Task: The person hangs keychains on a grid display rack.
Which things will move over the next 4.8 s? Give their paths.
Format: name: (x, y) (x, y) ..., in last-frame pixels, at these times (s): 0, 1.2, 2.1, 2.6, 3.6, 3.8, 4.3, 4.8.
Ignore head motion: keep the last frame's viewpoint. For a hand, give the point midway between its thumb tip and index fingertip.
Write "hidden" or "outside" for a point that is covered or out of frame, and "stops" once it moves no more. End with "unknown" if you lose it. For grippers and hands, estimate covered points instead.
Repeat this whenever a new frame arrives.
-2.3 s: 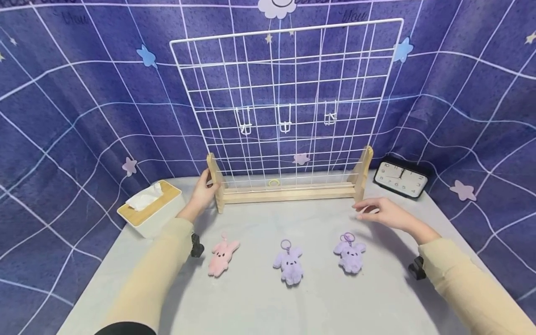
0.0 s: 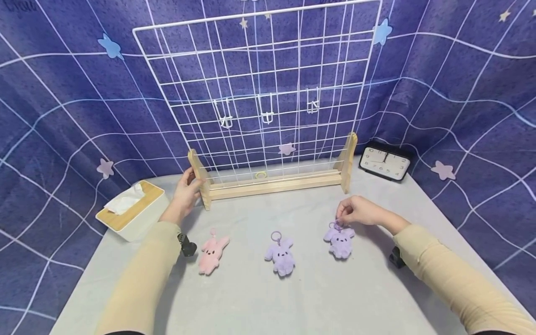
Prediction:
purple plush bunny keychain: (340, 242) (337, 238) (326, 211) (324, 197) (319, 169) (318, 164) (316, 151) (314, 144)
right hand: (334, 221) (330, 210) (324, 189) (318, 176) (316, 144) (315, 137) (314, 123) (312, 112)

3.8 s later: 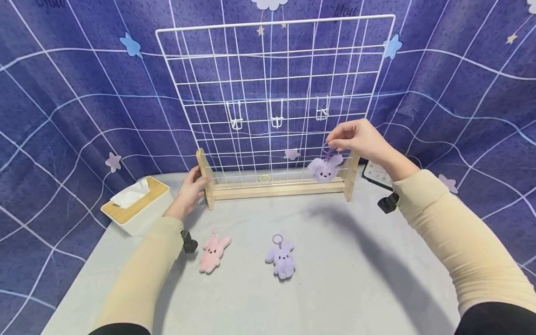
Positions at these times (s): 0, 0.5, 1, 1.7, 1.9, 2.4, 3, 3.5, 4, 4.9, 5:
purple plush bunny keychain: (325, 169) (323, 156) (322, 149) (322, 144) (320, 144) (319, 144) stops
right hand: (323, 143) (323, 129) (321, 119) (319, 112) (319, 111) (318, 112) (318, 111) (320, 112) (324, 115) (327, 146) (325, 152)

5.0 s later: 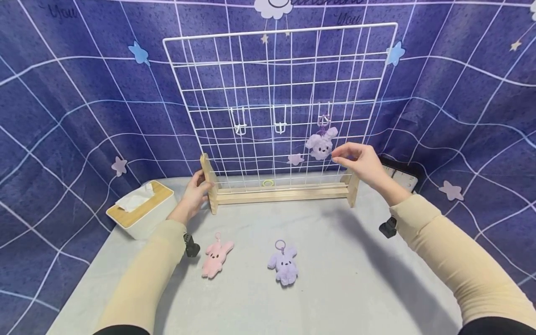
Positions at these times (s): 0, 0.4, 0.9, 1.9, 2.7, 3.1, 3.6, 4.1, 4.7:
right hand: (328, 157) (319, 174) (302, 196) (279, 228) (278, 237) (277, 241) stops

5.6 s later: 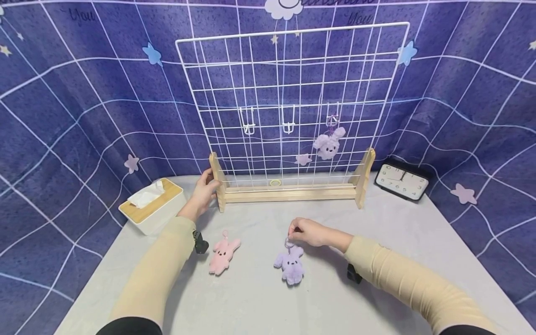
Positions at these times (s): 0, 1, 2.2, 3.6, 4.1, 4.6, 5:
purple plush bunny keychain: (291, 264) (290, 264) (284, 229) (289, 194) (289, 182) (289, 169) (287, 160)
right hand: (285, 238) (282, 233) (284, 208) (287, 168) (289, 154) (290, 140) (290, 131)

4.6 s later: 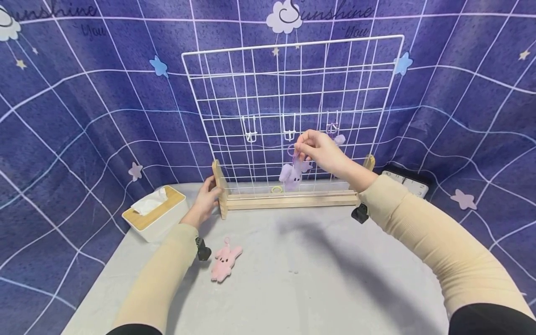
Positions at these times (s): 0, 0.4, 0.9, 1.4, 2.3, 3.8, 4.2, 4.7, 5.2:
purple plush bunny keychain: (291, 175) (289, 165) (289, 162) (288, 162) (287, 160) stops
right hand: (291, 146) (291, 138) (289, 135) (288, 135) (287, 134) (286, 157) (282, 165) (272, 182) (264, 193)

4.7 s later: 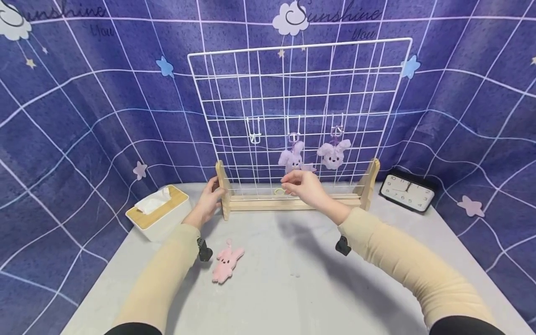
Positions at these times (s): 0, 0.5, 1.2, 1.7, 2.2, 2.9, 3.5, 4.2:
right hand: (276, 184) (267, 194) (254, 212) (248, 224) (240, 232) (229, 236) (224, 238) (226, 241)

